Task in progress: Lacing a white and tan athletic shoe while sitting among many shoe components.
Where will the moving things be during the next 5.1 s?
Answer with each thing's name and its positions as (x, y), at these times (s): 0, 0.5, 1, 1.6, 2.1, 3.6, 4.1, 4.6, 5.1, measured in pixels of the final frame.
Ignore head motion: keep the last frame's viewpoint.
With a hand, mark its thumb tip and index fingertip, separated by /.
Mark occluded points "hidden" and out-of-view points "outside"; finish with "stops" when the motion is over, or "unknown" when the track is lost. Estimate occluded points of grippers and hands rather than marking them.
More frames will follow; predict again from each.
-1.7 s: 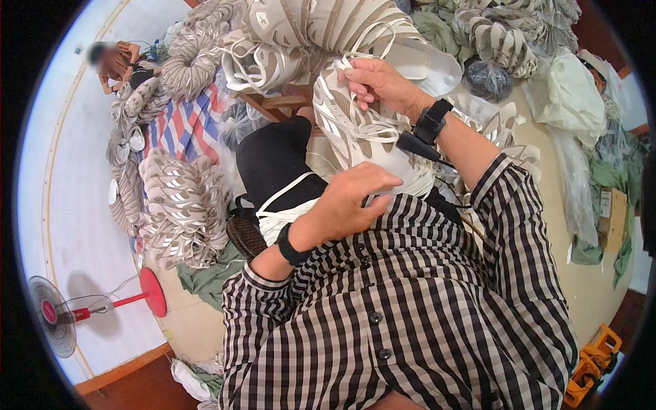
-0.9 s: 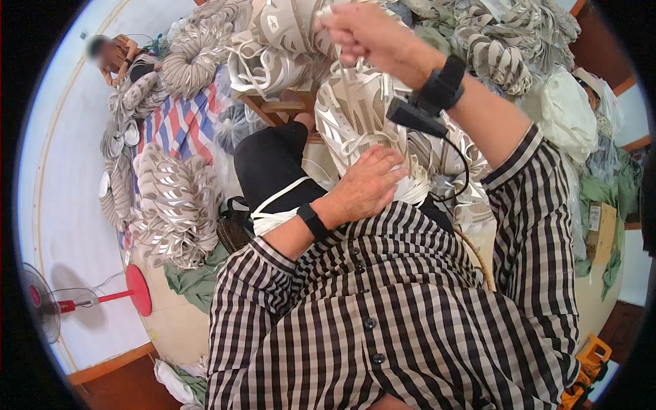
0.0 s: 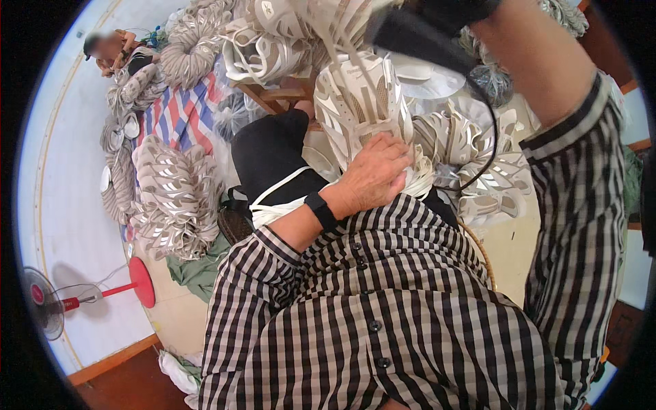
white and tan shoe upper: (366, 118) (364, 118) (362, 116) (366, 132) (372, 128) (362, 119) stops
flat white shoelace: (354, 56) (349, 52) (355, 49) (362, 54) (358, 99) (361, 115) (368, 113) stops
left hand: (397, 174)/(406, 159) (398, 170)/(408, 160) (395, 157)/(402, 150) (337, 94)/(344, 88) (343, 46)/(356, 58) (370, 187)/(387, 158) (389, 187)/(400, 153) stops

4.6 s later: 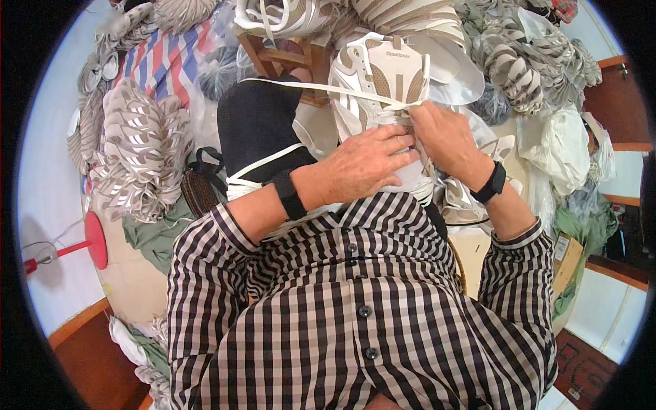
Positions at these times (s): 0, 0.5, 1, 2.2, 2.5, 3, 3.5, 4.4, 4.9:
left hand: (395, 185)/(415, 155) (396, 185)/(416, 154) (397, 184)/(418, 154) (387, 177)/(411, 149) (346, 108)/(356, 86) (348, 102)/(350, 95) (321, 82)/(331, 76) (328, 87)/(331, 83) (330, 90)/(324, 93)
right hand: (419, 127)/(419, 117) (418, 128)/(417, 117) (423, 125)/(423, 111) (417, 128)/(428, 120) (416, 126)/(423, 122) (413, 127)/(419, 130) (405, 130)/(412, 129) (414, 108)/(415, 104) (430, 89)/(426, 85)

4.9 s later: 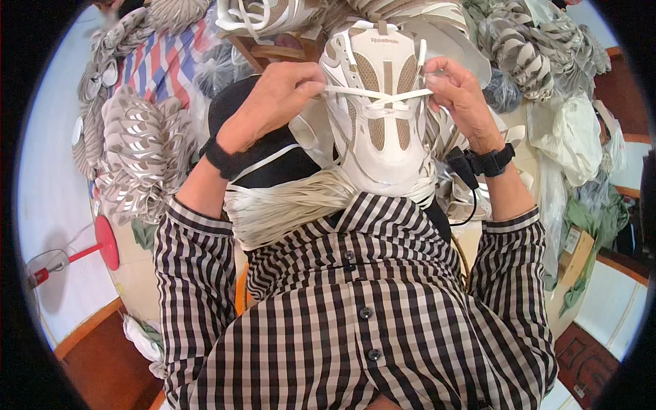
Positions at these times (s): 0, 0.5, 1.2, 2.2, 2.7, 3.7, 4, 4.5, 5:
white and tan shoe upper: (381, 107) (379, 106) (378, 106) (410, 121) (377, 100) (384, 106) stops
flat white shoelace: (386, 99) (385, 100) (383, 101) (421, 122) (381, 95) (386, 104) stops
left hand: (321, 85)/(315, 89) (308, 97)/(303, 95) (146, 130)/(143, 113) (91, 222)/(94, 225) (105, 236)/(105, 236) (349, 95)/(353, 93) (348, 93)/(351, 89) (349, 89)/(350, 83) (353, 92)/(359, 80)
right hand: (430, 79)/(426, 75) (442, 88)/(443, 79) (567, 147)/(568, 139) (609, 246)/(614, 245) (438, 92)/(440, 94) (415, 94)/(423, 96) stops

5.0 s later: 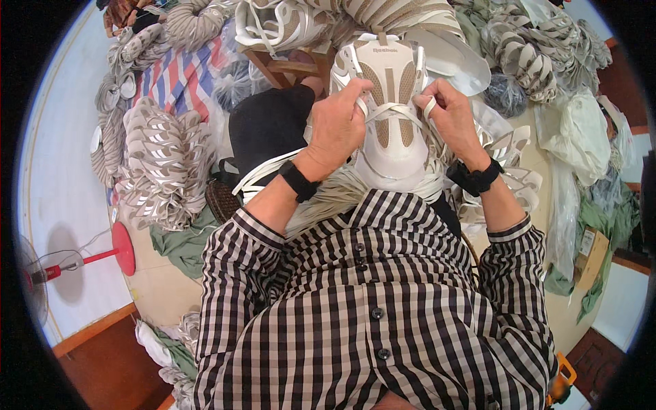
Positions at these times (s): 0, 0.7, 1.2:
left hand: (362, 100)/(367, 88) (341, 96)/(360, 81) (337, 91)/(345, 78)
right hand: (418, 98)/(426, 103) (442, 110)/(442, 103) (581, 152)/(575, 132)

